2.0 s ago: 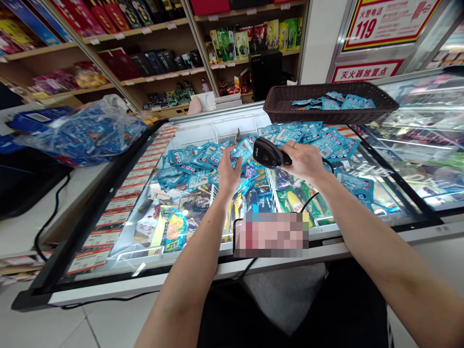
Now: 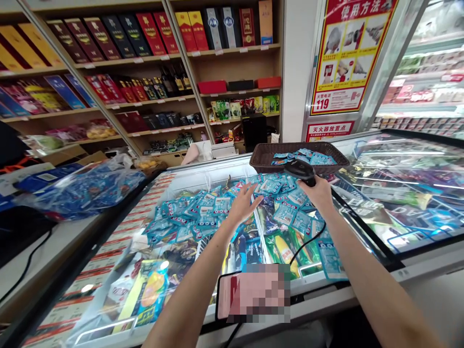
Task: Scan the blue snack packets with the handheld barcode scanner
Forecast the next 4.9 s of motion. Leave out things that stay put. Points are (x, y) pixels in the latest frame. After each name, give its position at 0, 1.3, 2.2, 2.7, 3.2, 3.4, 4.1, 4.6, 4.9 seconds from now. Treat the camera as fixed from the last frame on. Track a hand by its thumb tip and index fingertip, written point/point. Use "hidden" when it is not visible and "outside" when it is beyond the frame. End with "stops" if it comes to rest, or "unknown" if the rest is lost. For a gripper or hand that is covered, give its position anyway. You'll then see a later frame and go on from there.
black handheld barcode scanner: (301, 171) (276, 190) (262, 203) (261, 210) (260, 215) (259, 215) (259, 215) (262, 211) (269, 202)
blue snack packet: hidden (249, 198) (237, 211) (234, 204) (234, 203) (234, 203) (235, 203) (229, 202) hidden
left hand: (261, 198)/(258, 185) (254, 204)/(255, 192) (238, 207)/(233, 205) (233, 207)/(229, 203) unknown
right hand: (300, 181)/(304, 184) (282, 199)/(284, 194) (271, 210)/(271, 202) (270, 216)/(270, 209) (268, 220)/(267, 211) (268, 220)/(266, 211) (268, 220)/(268, 212) (271, 217)/(269, 209) (276, 210)/(277, 202)

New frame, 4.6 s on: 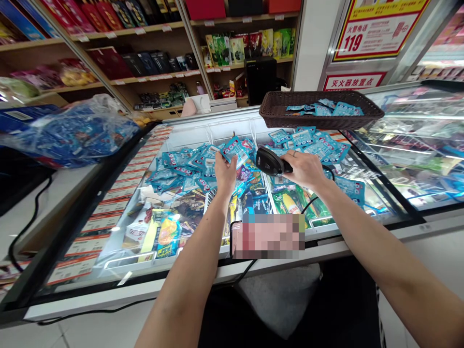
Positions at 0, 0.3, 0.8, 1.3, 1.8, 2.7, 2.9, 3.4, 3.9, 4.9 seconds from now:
black handheld barcode scanner: (272, 162) (280, 153) (289, 144) (288, 146) (286, 148) (276, 160) (276, 161) (274, 164) (274, 165) (283, 151)
blue snack packet: hidden hidden hidden (262, 175) (257, 178) (241, 158) (240, 156) (241, 156) (242, 155) hidden
left hand: (237, 156)/(230, 157) (229, 160)/(211, 146) (274, 179)/(284, 171) (273, 184)/(269, 166) (265, 175)/(258, 173) (243, 157)/(232, 151) (240, 156)/(231, 150) (240, 156)/(233, 151) (242, 157)/(235, 151) (226, 156)/(213, 144)
right hand: (283, 168)/(281, 161) (289, 162)/(290, 154) (295, 154)/(301, 148) (294, 156)/(300, 150) (293, 159)/(297, 151) (287, 166)/(285, 158) (286, 167)/(284, 159) (284, 170)/(283, 162) (284, 170)/(283, 162) (291, 161)/(293, 152)

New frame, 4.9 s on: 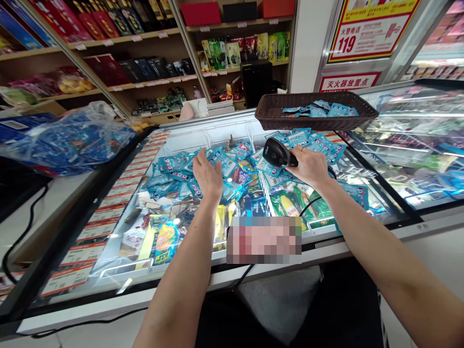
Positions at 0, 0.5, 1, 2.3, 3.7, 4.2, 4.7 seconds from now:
black handheld barcode scanner: (278, 154) (282, 151) (285, 146) (283, 150) (272, 164) (272, 164) (275, 159)
blue snack packet: hidden (271, 166) (271, 166) (245, 169) (240, 156) (240, 156) hidden
left hand: (221, 160)/(208, 149) (242, 169)/(242, 168) (265, 180)/(270, 170) (252, 168)/(239, 159) (236, 160)/(230, 154) (235, 160)/(229, 154) (222, 164)/(216, 153)
right hand: (287, 163)/(289, 154) (290, 161)/(293, 152) (292, 158)/(297, 152) (291, 160)/(294, 154) (283, 171)/(280, 162) (283, 170)/(281, 162) (286, 167)/(284, 159)

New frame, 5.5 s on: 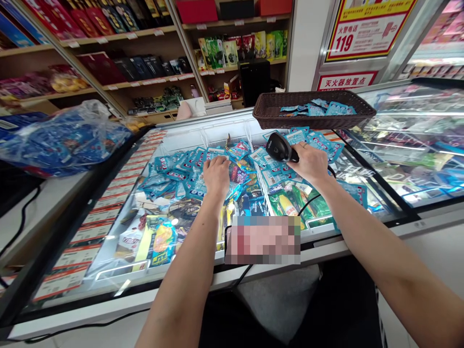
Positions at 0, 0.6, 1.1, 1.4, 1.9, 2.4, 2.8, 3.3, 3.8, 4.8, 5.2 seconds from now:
black handheld barcode scanner: (281, 149) (280, 145) (281, 144) (281, 144) (280, 147) (275, 149) (269, 157) (269, 158) (272, 154) (280, 146) (280, 145)
blue snack packet: hidden (262, 156) (262, 156) (255, 156) (245, 160) (242, 152) (241, 151) (241, 151) (237, 149) hidden hidden
left hand: (228, 166)/(233, 163) (253, 169)/(254, 162) (266, 171)/(260, 157) (255, 164)/(254, 163) (252, 168)/(237, 155) (237, 161)/(232, 148) (233, 158)/(233, 147) (234, 157)/(234, 147) (230, 157)/(229, 146) (254, 175)/(259, 170) (264, 177)/(270, 166)
right hand: (289, 159)/(292, 151) (288, 154)/(291, 147) (288, 154)/(291, 146) (288, 153)/(291, 147) (287, 155)/(290, 148) (285, 157)/(284, 149) (280, 162)/(279, 155) (278, 163)/(277, 156) (282, 160)/(281, 152) (288, 154)/(291, 148) (287, 154)/(290, 148)

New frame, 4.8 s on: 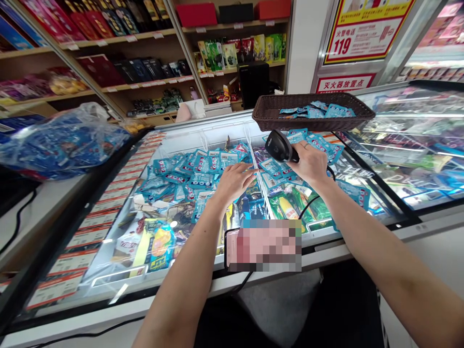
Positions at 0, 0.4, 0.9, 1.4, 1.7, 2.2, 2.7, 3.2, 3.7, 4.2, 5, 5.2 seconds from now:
black handheld barcode scanner: (280, 148) (281, 147) (278, 149) (277, 150) (277, 150) (274, 155) (271, 159) stops
blue snack packet: hidden (269, 170) (257, 170) (257, 168) (257, 164) (246, 157) (245, 156) (244, 156) (245, 157) hidden hidden hidden
left hand: (255, 178)/(259, 172) (264, 180)/(270, 169) (265, 178)/(254, 164) (260, 171)/(253, 162) (260, 174)/(250, 163) (241, 166)/(238, 152) (240, 166)/(238, 151) (239, 166)/(239, 151) (239, 166)/(239, 150) (231, 166)/(226, 151) (227, 169)/(235, 165) (228, 170)/(235, 166)
right hand: (288, 157)/(291, 150) (287, 157)/(291, 150) (287, 158)/(289, 151) (286, 159)/(288, 151) (285, 159)/(288, 152) (283, 162)/(284, 155) (281, 166)/(280, 159) stops

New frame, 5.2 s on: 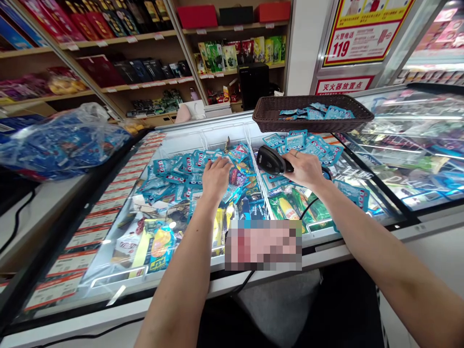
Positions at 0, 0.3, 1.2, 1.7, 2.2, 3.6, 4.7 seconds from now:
black handheld barcode scanner: (273, 160) (272, 161) (276, 153) (275, 153) (275, 154) (271, 160) (281, 149)
blue snack packet: hidden hidden (265, 170) (260, 170) (253, 165) (244, 158) hidden
left hand: (228, 170)/(236, 167) (229, 171)/(234, 167) (263, 175)/(260, 166) (263, 178)/(255, 160) (255, 169)/(246, 161) (241, 167)/(239, 154) (263, 182)/(273, 181)
right hand: (282, 168)/(281, 159) (282, 168)/(281, 160) (284, 162)/(285, 154) (284, 162)/(285, 154) (284, 162)/(285, 155) (282, 167)/(281, 159) (289, 159)/(291, 152)

